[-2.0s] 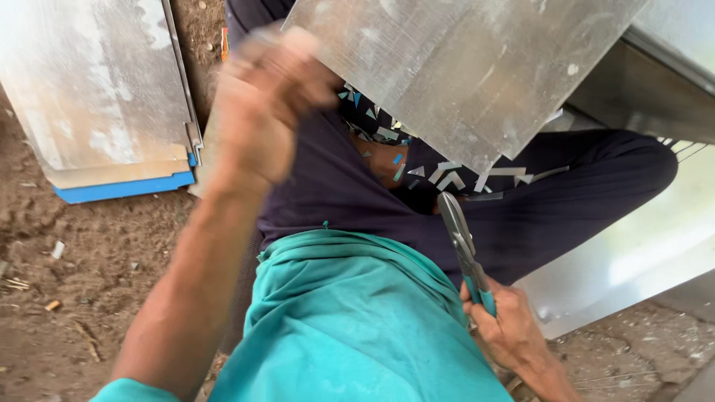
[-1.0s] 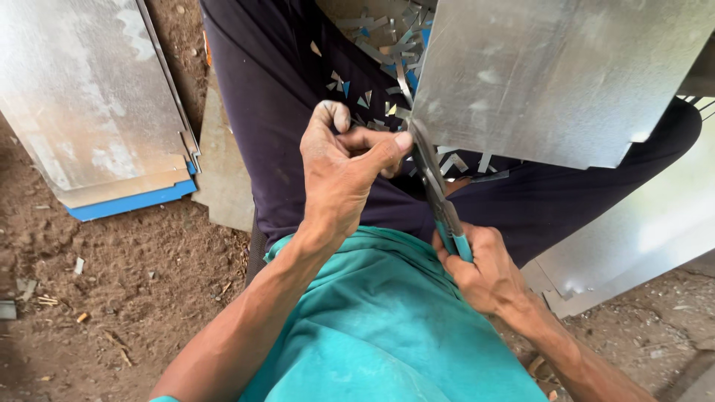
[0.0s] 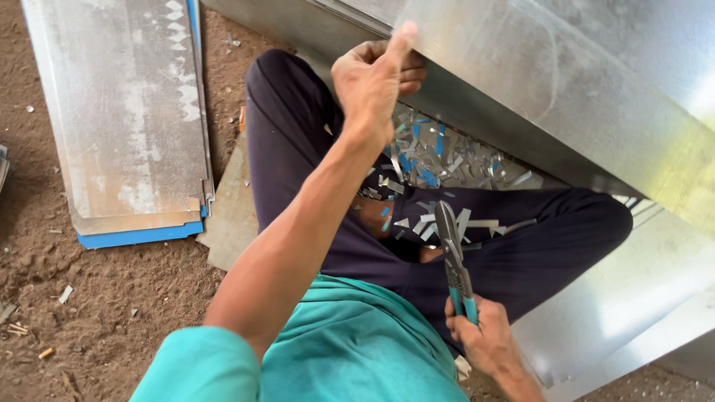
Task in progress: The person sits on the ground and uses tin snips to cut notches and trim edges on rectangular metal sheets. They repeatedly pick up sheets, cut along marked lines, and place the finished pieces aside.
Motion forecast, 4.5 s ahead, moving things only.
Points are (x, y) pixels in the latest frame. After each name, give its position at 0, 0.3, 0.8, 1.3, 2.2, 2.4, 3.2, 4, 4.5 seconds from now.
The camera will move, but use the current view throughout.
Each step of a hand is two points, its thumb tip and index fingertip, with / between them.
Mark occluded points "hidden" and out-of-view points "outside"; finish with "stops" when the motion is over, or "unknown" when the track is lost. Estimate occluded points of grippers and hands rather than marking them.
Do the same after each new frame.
tin snips with teal handles: (455, 262) (465, 254) (461, 250) (461, 229) (499, 279) (490, 286) (465, 255) (521, 264) (480, 266)
rectangular metal sheet: (581, 78) (558, 74) (510, 108) (514, 130) (516, 123) (537, 138) (554, 155) (474, 114) (485, 115)
left hand: (410, 30)/(406, 49) (402, 77)/(397, 90) (394, 134)/(390, 129) (393, 175)/(371, 161) (491, 151)/(488, 151) (496, 183)/(496, 185) (472, 128)/(455, 156) (549, 203)/(542, 194) (521, 149)/(513, 141)
right hand: (459, 319)/(449, 317) (475, 306)/(462, 302) (474, 305)/(460, 289) (493, 290)/(470, 261) (492, 331)/(481, 328) (489, 341)/(476, 324) (449, 305)/(442, 303) (483, 309)/(475, 288) (459, 328)/(444, 300)

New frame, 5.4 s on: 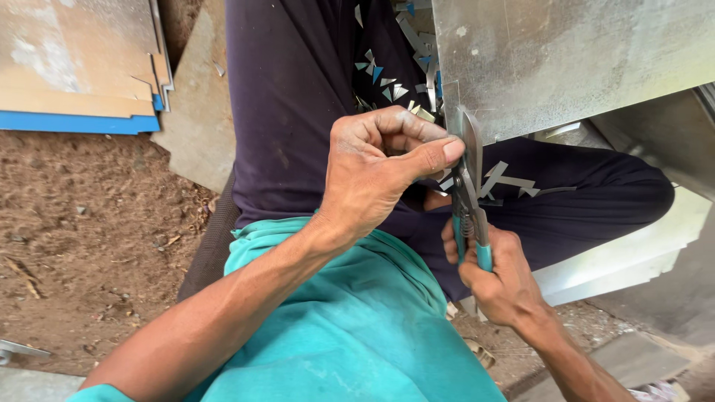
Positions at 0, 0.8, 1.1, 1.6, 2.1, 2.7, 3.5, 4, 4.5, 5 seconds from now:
tin snips with teal handles: (469, 195) (459, 204) (489, 234) (524, 261) (538, 260) (521, 257) (542, 225) (500, 261) (489, 238) (486, 234)
rectangular metal sheet: (570, 56) (593, 57) (635, 54) (625, 89) (629, 123) (691, 67) (646, 69) (559, 87) (551, 70) (574, 53)
left hand: (447, 147)/(441, 146) (436, 168)/(423, 135) (449, 126)/(470, 87) (606, 228)/(584, 209) (601, 244)/(580, 224) (621, 216)/(620, 175) (633, 203)/(611, 189) (488, 141)/(490, 139) (442, 138)/(450, 127) (470, 190)/(471, 149)
right hand: (466, 265)/(449, 240) (467, 268)/(463, 263) (468, 289)/(458, 281) (481, 297)/(482, 252) (491, 296)/(487, 267) (481, 308)/(474, 263) (496, 279)/(482, 259) (481, 319)/(465, 287) (491, 301)/(473, 261) (487, 301)/(469, 259)

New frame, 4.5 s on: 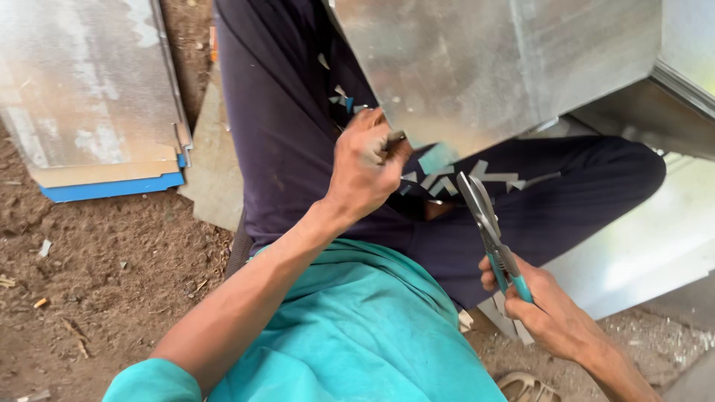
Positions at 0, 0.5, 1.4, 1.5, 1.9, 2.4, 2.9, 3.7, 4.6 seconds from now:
tin snips with teal handles: (492, 237) (487, 233) (466, 241) (464, 240) (461, 226) (434, 204) (436, 214) (468, 216) (447, 221)
rectangular metal sheet: (492, 67) (497, 48) (488, 31) outside (141, 30) (59, 75) (29, 87) outside outside
left hand: (413, 147)/(418, 135) (440, 190)/(437, 152) (426, 189)/(397, 157) (412, 164)/(390, 122) outside/(12, 23) (153, 135)/(141, 106) (160, 150)/(138, 122) outside outside
right hand: (501, 300)/(482, 262) (496, 300)/(477, 260) (489, 288)/(485, 285) (487, 287)/(480, 285) (451, 258)/(447, 254) (432, 252)/(427, 248) (427, 259)/(423, 252) (459, 277)/(446, 265) (446, 280)/(431, 271)

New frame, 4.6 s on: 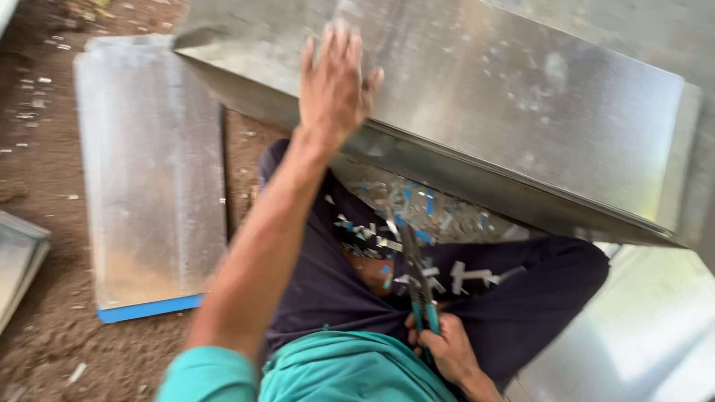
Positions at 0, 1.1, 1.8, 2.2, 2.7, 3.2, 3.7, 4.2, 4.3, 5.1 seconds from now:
tin snips with teal handles: (417, 281) (433, 255) (409, 295) (403, 310) (411, 308) (402, 269) (432, 273) (428, 250) (424, 247) (439, 266)
rectangular metal sheet: (503, 100) (494, 84) (509, 104) (509, 104) (509, 104) (509, 104) (479, 120) (457, 133) (453, 135) (461, 133)
left hand: (389, 77)/(369, 32) (334, 145)/(331, 151) (384, 268)/(396, 298) (380, 281)/(395, 316) (392, 275)/(403, 313) (371, 207)/(387, 225) (333, 200)/(338, 188) (323, 213)/(293, 216) (321, 214)/(290, 218) (336, 133)/(333, 151)
right hand: (419, 337)/(406, 330) (426, 308)/(414, 298) (441, 345)/(444, 345) (416, 290)/(416, 275) (422, 282)/(417, 285) (406, 339)/(394, 330) (459, 307)/(433, 279) (470, 292)/(446, 275) (471, 291)/(447, 273) (481, 299)/(478, 298)

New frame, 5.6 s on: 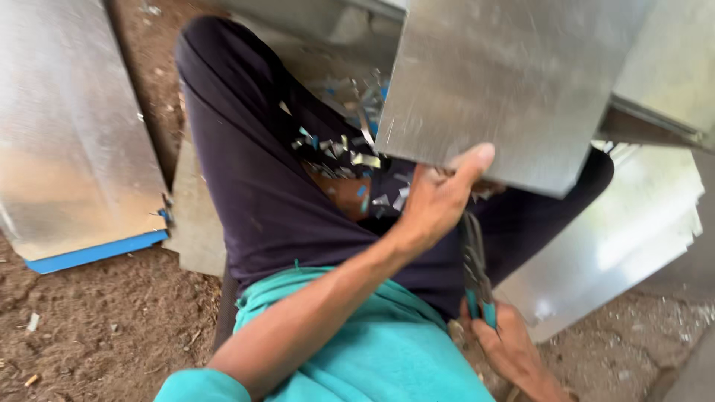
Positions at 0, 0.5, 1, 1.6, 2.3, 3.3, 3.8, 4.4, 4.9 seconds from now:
tin snips with teal handles: (476, 274) (452, 225) (453, 223) (494, 249) (465, 280) (448, 221) (505, 252) (500, 253) (502, 245)
rectangular metal sheet: (508, 84) (526, 112) (521, 121) (398, 78) (425, 100) (478, 100) (451, 90) (422, 63) (415, 62)
left hand: (482, 152)/(482, 172) (414, 151)/(418, 150) (423, 79)/(400, 114) (532, 167)/(528, 167) (483, 140)/(471, 149) (408, 174)/(402, 126) (411, 154)/(392, 168) (546, 194)/(531, 204) (535, 185)/(513, 199)
right hand: (476, 326)/(466, 318) (458, 297)/(443, 276) (467, 287)/(458, 285) (459, 307)/(447, 280) (465, 334)/(450, 313) (466, 279)/(464, 280) (488, 309)/(475, 302) (466, 296)/(459, 260) (471, 284)/(463, 277)

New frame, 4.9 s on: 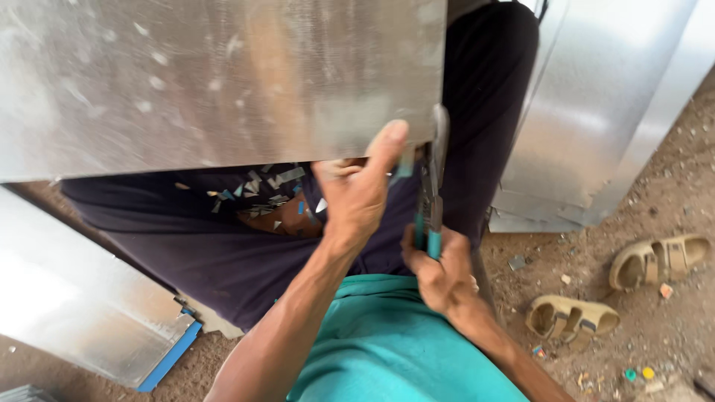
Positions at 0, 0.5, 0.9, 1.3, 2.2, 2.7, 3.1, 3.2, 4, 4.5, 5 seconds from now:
tin snips with teal handles: (431, 188) (428, 201) (429, 197) (371, 224) (350, 227) (431, 212) (415, 203) (413, 200) (404, 195) (423, 209) (352, 207)
rectangular metal sheet: (223, 84) (157, 107) (166, 89) (241, 67) (227, 127) (256, 130) (252, 132) (251, 137) (247, 143) (241, 100) (216, 130)
left hand: (389, 132)/(385, 157) (367, 156)/(360, 146) (294, 136)/(301, 122) (198, 219)/(208, 208) (141, 198)/(191, 239) (356, 161)/(368, 148) (362, 164)/(367, 146) (359, 165)/(364, 148) (351, 185)/(353, 172) (284, 204)/(278, 195) (235, 242)/(200, 206)
right hand: (422, 248)/(415, 244) (426, 261)/(420, 258) (431, 268)/(422, 264) (399, 292)/(381, 276) (390, 278)/(392, 276) (424, 293)/(400, 248) (412, 287)/(389, 233) (411, 283)/(389, 235) (384, 265)/(380, 258) (440, 264)/(432, 260) (405, 273)/(371, 238)

